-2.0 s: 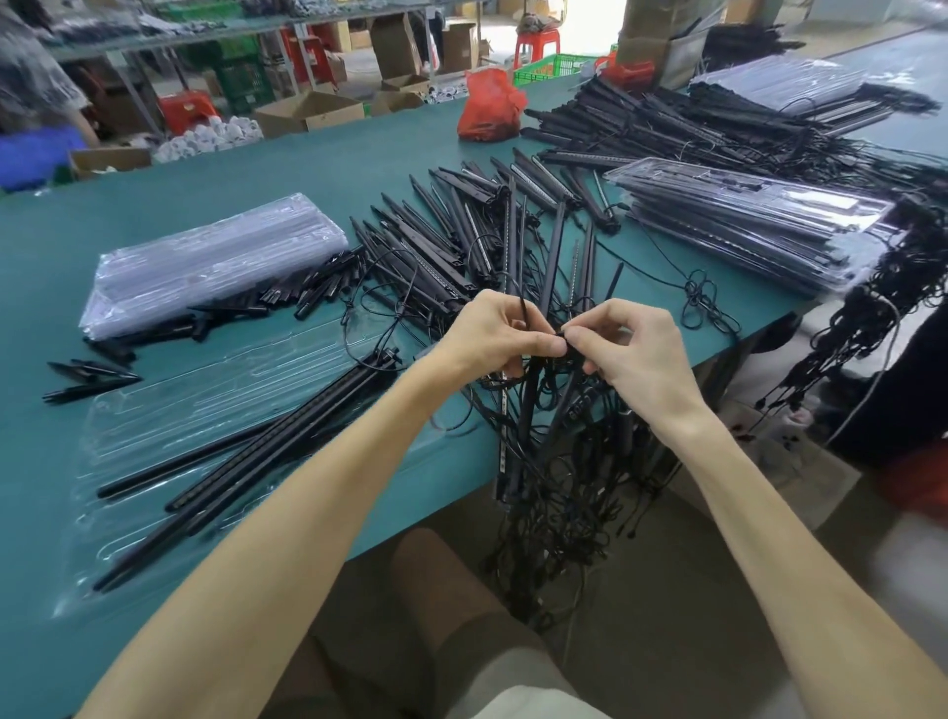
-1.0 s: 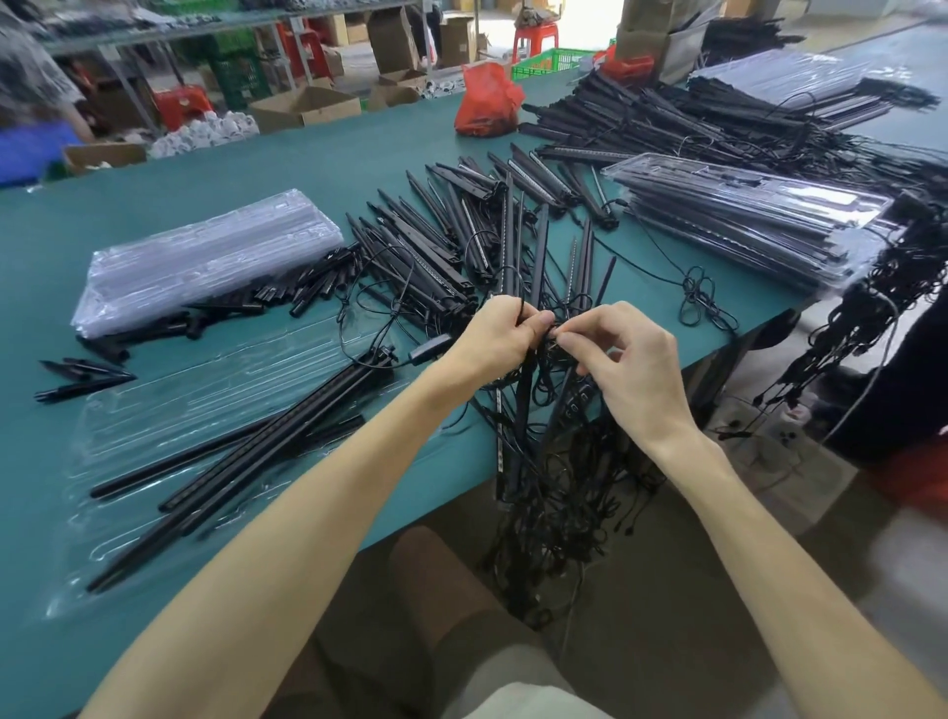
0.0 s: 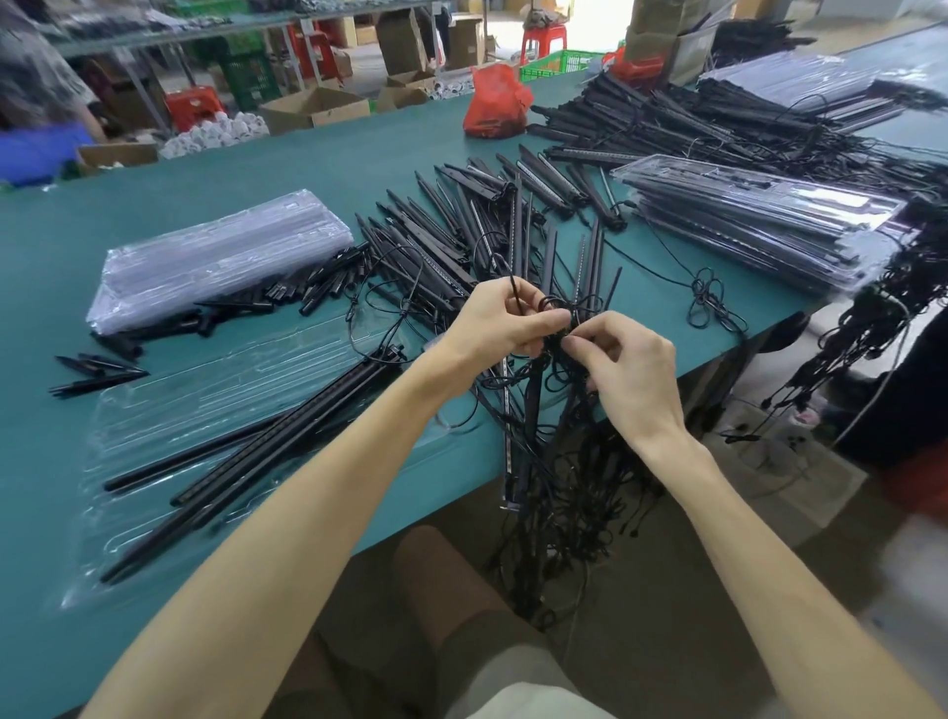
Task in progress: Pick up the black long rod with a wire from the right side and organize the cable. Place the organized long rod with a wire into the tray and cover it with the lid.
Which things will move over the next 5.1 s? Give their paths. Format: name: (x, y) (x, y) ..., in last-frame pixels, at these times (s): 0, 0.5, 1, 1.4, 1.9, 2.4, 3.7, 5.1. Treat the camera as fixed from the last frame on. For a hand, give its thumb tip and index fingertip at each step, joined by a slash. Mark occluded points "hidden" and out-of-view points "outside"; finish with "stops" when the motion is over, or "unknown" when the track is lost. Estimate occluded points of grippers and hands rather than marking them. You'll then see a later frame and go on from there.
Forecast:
black rod bundle with USB cable: (268, 446) (267, 447) (269, 447) (349, 402) (287, 434) (324, 402) (140, 218) (259, 439)
left hand: (567, 318)/(545, 314) (571, 355)/(545, 341) (557, 300)/(546, 325) (421, 183)/(428, 209) (362, 201)/(385, 232) (358, 410)/(328, 382) (116, 196)/(125, 174) (134, 461)/(104, 496)
right hand: (568, 338)/(571, 341) (569, 335)/(575, 338) (545, 348)/(558, 352) (580, 347)/(585, 348) (514, 356)/(531, 315) (435, 321)/(506, 277) (302, 312)/(330, 267) (395, 403)/(379, 380)

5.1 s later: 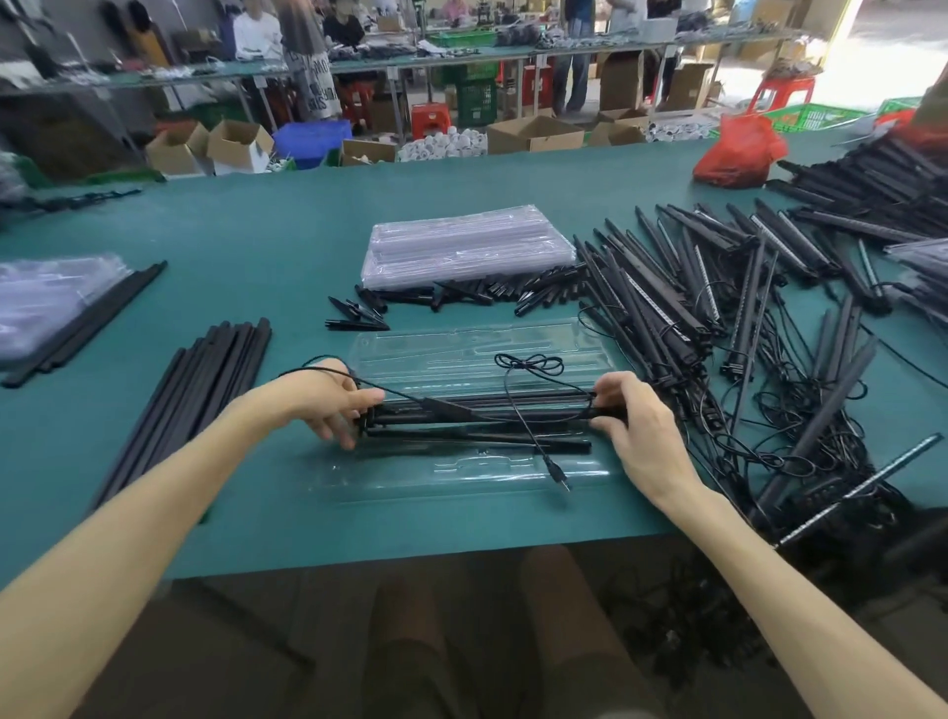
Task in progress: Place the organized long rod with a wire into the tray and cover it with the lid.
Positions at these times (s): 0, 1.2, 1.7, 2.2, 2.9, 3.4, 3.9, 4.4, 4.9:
black rod bundle with USB cable: (477, 411) (479, 414) (477, 411) (479, 411) (474, 413) (481, 413) (476, 415) (474, 421) (471, 389)
left hand: (383, 394)/(355, 413) (420, 422)/(423, 405) (465, 420)/(466, 403) (467, 420)/(463, 401) (464, 413)/(459, 405) (461, 410)/(456, 405) (459, 408)/(457, 404) (456, 433)/(449, 392) (436, 377)/(443, 367)
right hand: (600, 420)/(595, 393) (597, 413)/(592, 403) (595, 411)/(591, 404) (591, 415)/(590, 407) (571, 404)/(572, 390) (520, 385)/(532, 384) (768, 305)/(760, 314) (751, 317)/(745, 325) (686, 330)/(682, 335)

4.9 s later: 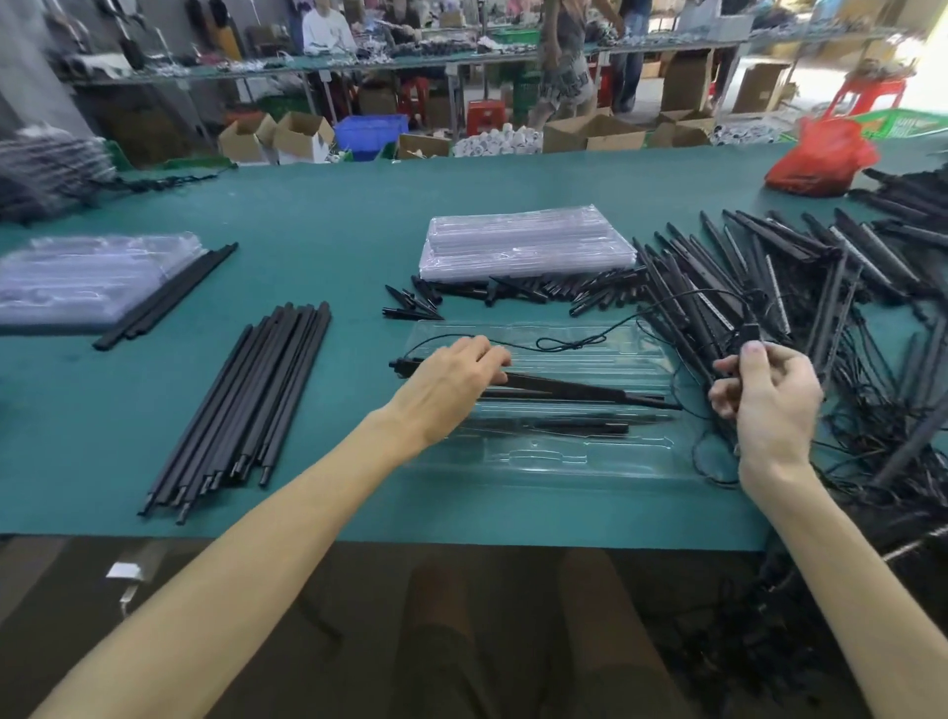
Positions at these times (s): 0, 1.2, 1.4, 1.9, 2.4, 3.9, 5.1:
black rod bundle with USB cable: (526, 385) (572, 252) (573, 199) (513, 245) (529, 348) (537, 407) (523, 405)
left hand: (492, 371)/(498, 361) (559, 289)/(529, 305) (554, 252)/(543, 271) (476, 284)/(480, 292) (504, 382)/(467, 385) (498, 411)/(504, 396) (497, 407)/(494, 400)
right hand: (759, 342)/(753, 347) (503, 433)/(510, 358) (420, 454)/(438, 373) (552, 352)/(534, 356) (678, 320)/(661, 325) (633, 410)/(631, 406) (631, 410)/(637, 414)

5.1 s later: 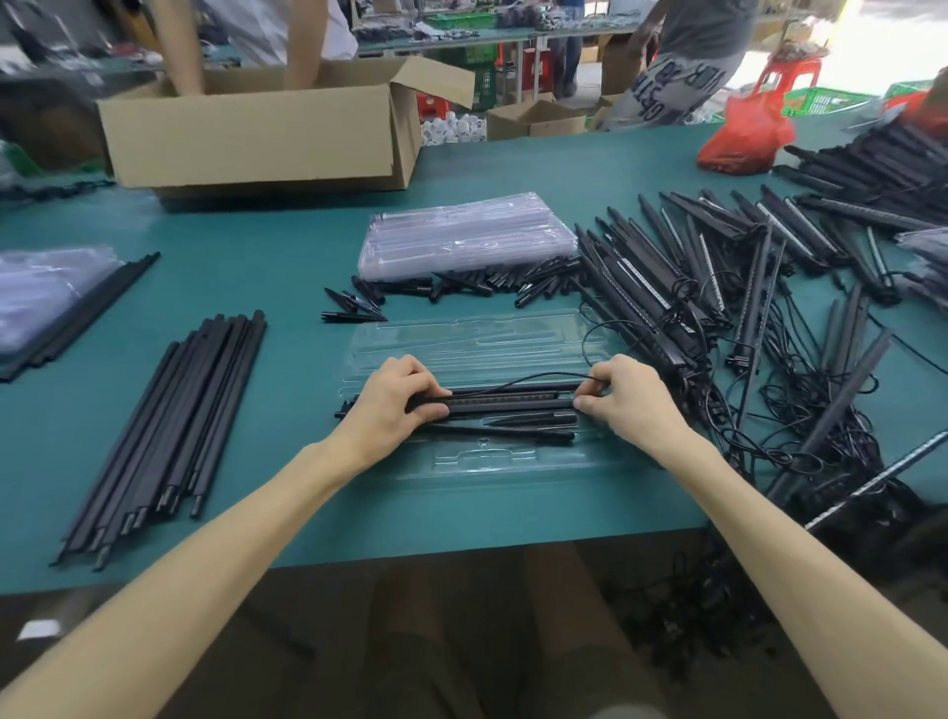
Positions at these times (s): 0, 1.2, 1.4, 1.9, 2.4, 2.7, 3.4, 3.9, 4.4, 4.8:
black rod bundle with USB cable: (471, 403) (452, 396) (454, 398) (456, 397) (448, 399) stops
left hand: (444, 408)/(441, 401) (442, 378)/(448, 373) (478, 392)/(487, 377) (487, 401)/(484, 399) (484, 417)/(478, 414) (490, 410)/(480, 412) (465, 397)/(490, 403) (493, 411)/(495, 426) (492, 420)/(494, 430) (479, 405)/(491, 386)
right hand: (578, 399)/(584, 403) (591, 399)/(599, 403) (592, 392)/(601, 396) (614, 381)/(612, 375) (635, 358)/(669, 322) (618, 365)/(632, 325) (528, 424)/(503, 412) (535, 429)/(531, 389) (625, 365)/(611, 352) (657, 293)/(632, 247)

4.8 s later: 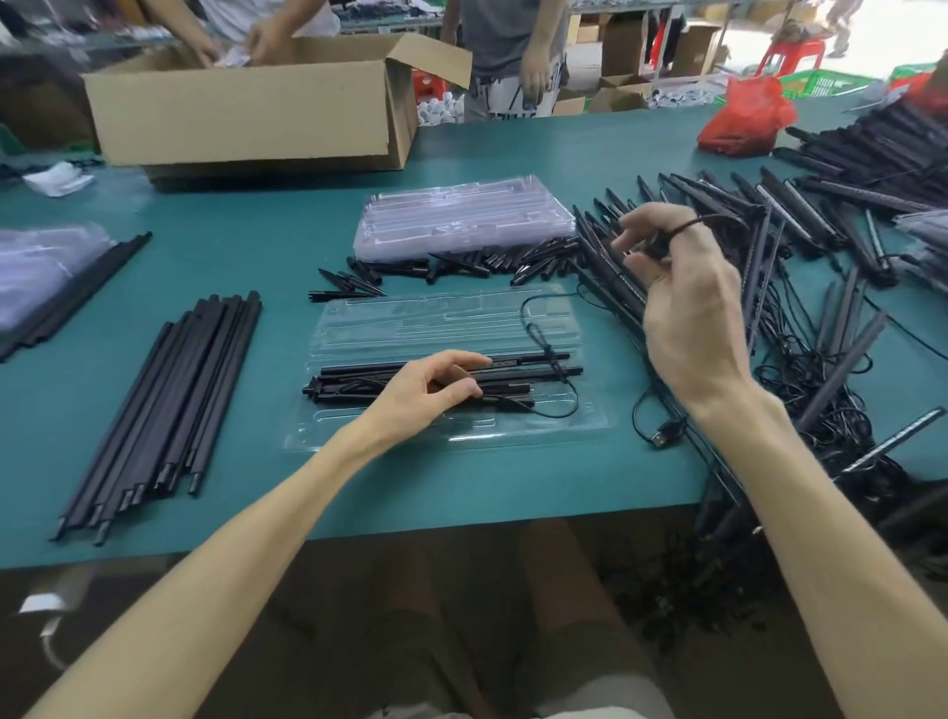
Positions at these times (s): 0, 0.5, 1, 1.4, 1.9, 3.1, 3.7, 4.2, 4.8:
left hand: (475, 384)/(487, 366) (461, 362)/(474, 386) (464, 361)/(472, 383) (443, 380)/(461, 376) (440, 383)/(447, 366) (443, 415)/(447, 386) (447, 415)/(442, 371) (473, 403)/(478, 401) (500, 408)/(479, 403)
right hand: (654, 270)/(630, 222) (496, 403)/(486, 387) (456, 421)/(471, 405) (486, 413)/(467, 400) (470, 409)/(455, 400) (456, 428)/(442, 415) (553, 361)/(552, 347) (564, 368)/(570, 343) (588, 352)/(583, 341)

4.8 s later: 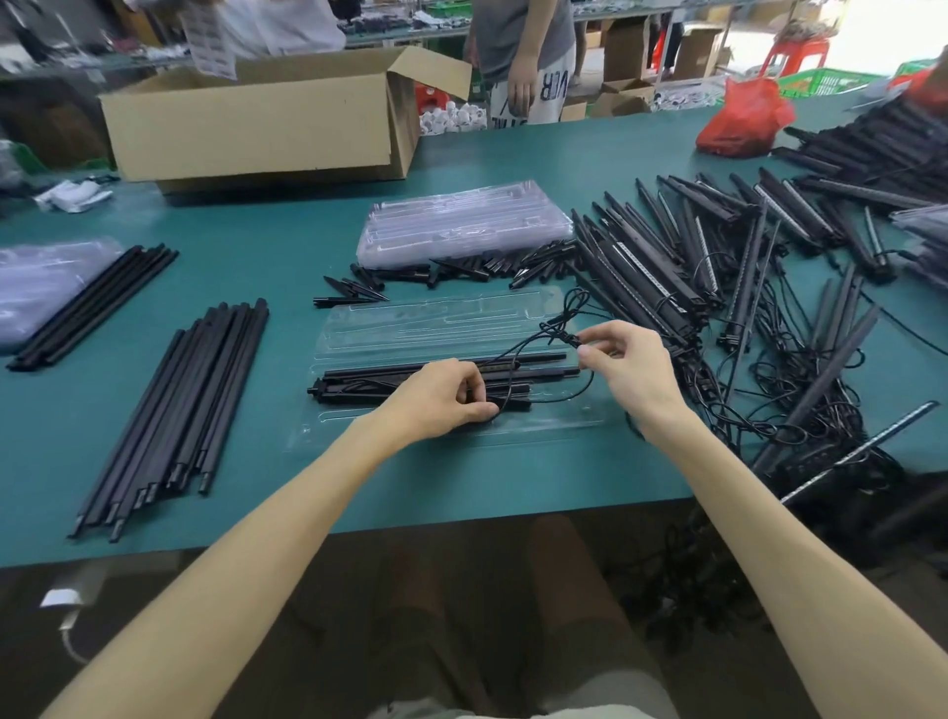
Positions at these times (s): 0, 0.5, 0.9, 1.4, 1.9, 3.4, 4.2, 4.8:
left hand: (497, 407)/(477, 403) (508, 390)/(475, 396) (504, 384)/(478, 390) (506, 376)/(473, 397) (503, 380)/(467, 410) (519, 409)/(477, 392) (518, 412)/(473, 392) (520, 393)/(470, 396)
right hand: (582, 351)/(577, 340) (591, 357)/(564, 353) (585, 366)/(558, 370) (542, 398)/(567, 395) (560, 385)/(545, 357) (555, 374)/(553, 377) (545, 412)/(545, 404) (541, 410)/(542, 398)

